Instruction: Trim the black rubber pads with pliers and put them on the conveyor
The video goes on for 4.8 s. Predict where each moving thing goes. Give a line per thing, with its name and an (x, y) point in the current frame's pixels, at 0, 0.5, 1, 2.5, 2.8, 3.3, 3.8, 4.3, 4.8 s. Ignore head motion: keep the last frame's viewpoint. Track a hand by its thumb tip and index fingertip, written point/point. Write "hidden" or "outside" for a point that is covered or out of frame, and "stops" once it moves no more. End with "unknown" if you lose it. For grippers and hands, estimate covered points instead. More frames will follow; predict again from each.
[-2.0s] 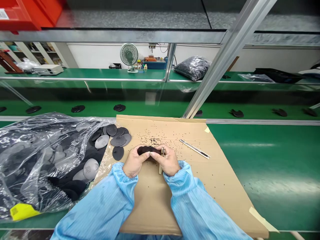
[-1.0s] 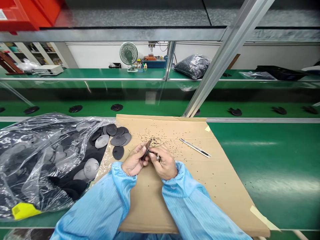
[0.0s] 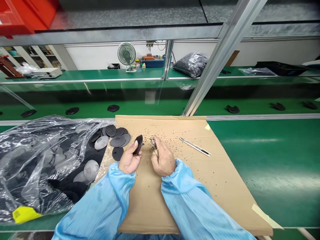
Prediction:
metal pliers: (154, 146) (149, 150) (149, 150) (147, 158) (147, 159) (151, 154) (161, 146) (155, 100) (135, 105)
black rubber pad with strap: (138, 145) (138, 146) (139, 145) (137, 154) (138, 156) (139, 152) (138, 155) (135, 106) (121, 103)
left hand: (138, 142)/(137, 141) (139, 143)/(138, 141) (139, 143)/(138, 141) (140, 144)/(141, 143) (142, 145)/(142, 146) (141, 143)/(141, 142) (143, 145)/(142, 141) (143, 141)/(143, 142) (145, 141)/(145, 142)
right hand: (153, 153)/(152, 136) (149, 153)/(147, 142) (152, 154)/(147, 144) (150, 163)/(141, 152) (153, 164)/(142, 155) (150, 157)/(144, 148) (152, 149)/(153, 144) (153, 104)/(153, 99) (140, 107)/(136, 105)

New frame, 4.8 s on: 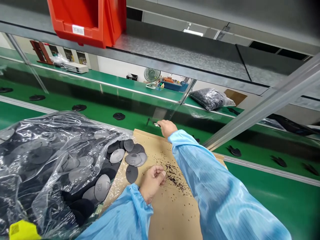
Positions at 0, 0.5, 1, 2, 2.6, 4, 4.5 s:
metal pliers: (158, 125) (188, 135) (178, 124) (187, 167) (178, 183) (175, 181) (166, 186)
black rubber pad with strap: (156, 125) (146, 130) stops
black rubber pad with strap: (196, 139) (186, 134) (176, 129) (164, 164) (159, 173) (161, 171) (160, 179)
left hand: (168, 171)/(164, 170) (169, 171)/(166, 171) (169, 172)/(166, 171) (152, 160)/(167, 172) (162, 169)/(158, 164) (164, 171)/(159, 164) (165, 172)/(163, 169)
right hand: (162, 128)/(158, 125) (186, 139)/(189, 139) (178, 128)/(176, 125) (175, 169)/(177, 160) (178, 184)/(174, 175) (175, 185)/(171, 176) (169, 189)/(164, 178)

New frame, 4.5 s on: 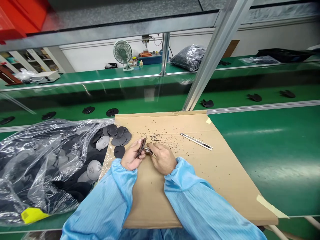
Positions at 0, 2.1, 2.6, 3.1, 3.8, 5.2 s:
metal pliers: (149, 151) (116, 138) (109, 138) (138, 121) (161, 141) (160, 148)
flat oval rubber pad: (118, 141) hidden hidden (125, 124) (143, 144) (144, 146)
right hand: (152, 153)/(146, 146) (120, 140)/(116, 136) (112, 144)/(107, 135) (129, 125)/(130, 117) (151, 144)/(154, 138) (152, 147)/(151, 144)

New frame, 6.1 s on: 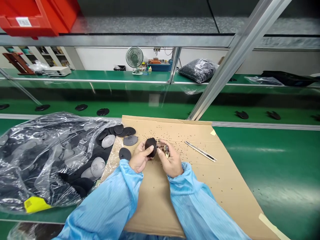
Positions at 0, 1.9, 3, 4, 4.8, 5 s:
metal pliers: (166, 151) hidden (172, 103) (174, 144) (161, 148) (161, 149)
black rubber pad with strap: (151, 148) (136, 111) stops
black rubber pad with strap: hidden hidden (172, 104) (146, 142) (146, 146) (147, 146)
flat oval rubber pad: (150, 146) (136, 111) stops
left hand: (153, 146)/(151, 141) (154, 141)/(154, 143) (153, 140)/(154, 142) (149, 144)/(145, 141) (149, 145)/(144, 138) (149, 144)/(144, 138)

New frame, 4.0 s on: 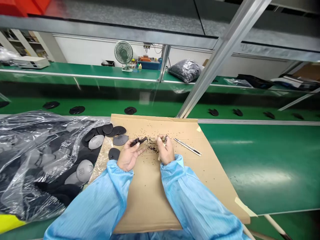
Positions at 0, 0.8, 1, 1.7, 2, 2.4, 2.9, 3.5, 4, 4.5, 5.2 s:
metal pliers: (165, 141) (152, 147) (152, 147) (151, 148) (151, 148) (153, 150) (150, 153) (145, 155) (144, 156) (168, 145) (124, 135)
black rubber pad with strap: (138, 141) (137, 145) (138, 145) (137, 145) (137, 144) (138, 142) (136, 144) (137, 150) (137, 151) (140, 147) (144, 151)
left hand: (140, 143)/(136, 140) (140, 143)/(135, 137) (140, 143)/(135, 137) (140, 144)/(135, 137) (140, 143)/(134, 135) (143, 144)/(136, 137) (137, 139)/(135, 137) (140, 144)/(142, 141) (141, 144)/(142, 141) (141, 142)/(141, 139) (150, 155)/(147, 149)
right hand: (158, 138)/(158, 138) (152, 147)/(149, 139) (151, 148)/(148, 142) (153, 150)/(148, 144) (151, 149)/(147, 146) (149, 149)/(148, 149) (147, 153)/(144, 148) (146, 157)/(141, 152) (149, 158)/(145, 156) (161, 140)/(155, 138) (128, 139)/(124, 136)

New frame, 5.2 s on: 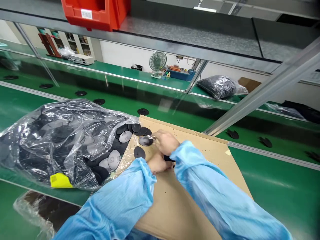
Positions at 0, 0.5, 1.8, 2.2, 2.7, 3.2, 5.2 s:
metal pliers: (153, 138) (152, 135) (185, 155) (186, 155) (185, 156) (182, 159) hidden
black rubber pad with strap: (169, 159) (167, 158) (171, 157) (171, 158) (170, 157) (169, 152) (165, 109)
flat oval rubber pad: (146, 141) (147, 139) (169, 151) (169, 151) (169, 151) (168, 151) (165, 109)
left hand: (176, 164)/(173, 158) (176, 159)/(173, 157) (175, 155)/(172, 150) (175, 156)/(173, 150) (175, 154)/(172, 149) (171, 150)/(168, 146) (172, 148)/(170, 147)
right hand: (156, 142)/(152, 138) (152, 138)/(152, 136) (174, 154)/(177, 150) (174, 155)/(178, 151) (174, 152)/(177, 151) (174, 156)/(174, 151) unknown

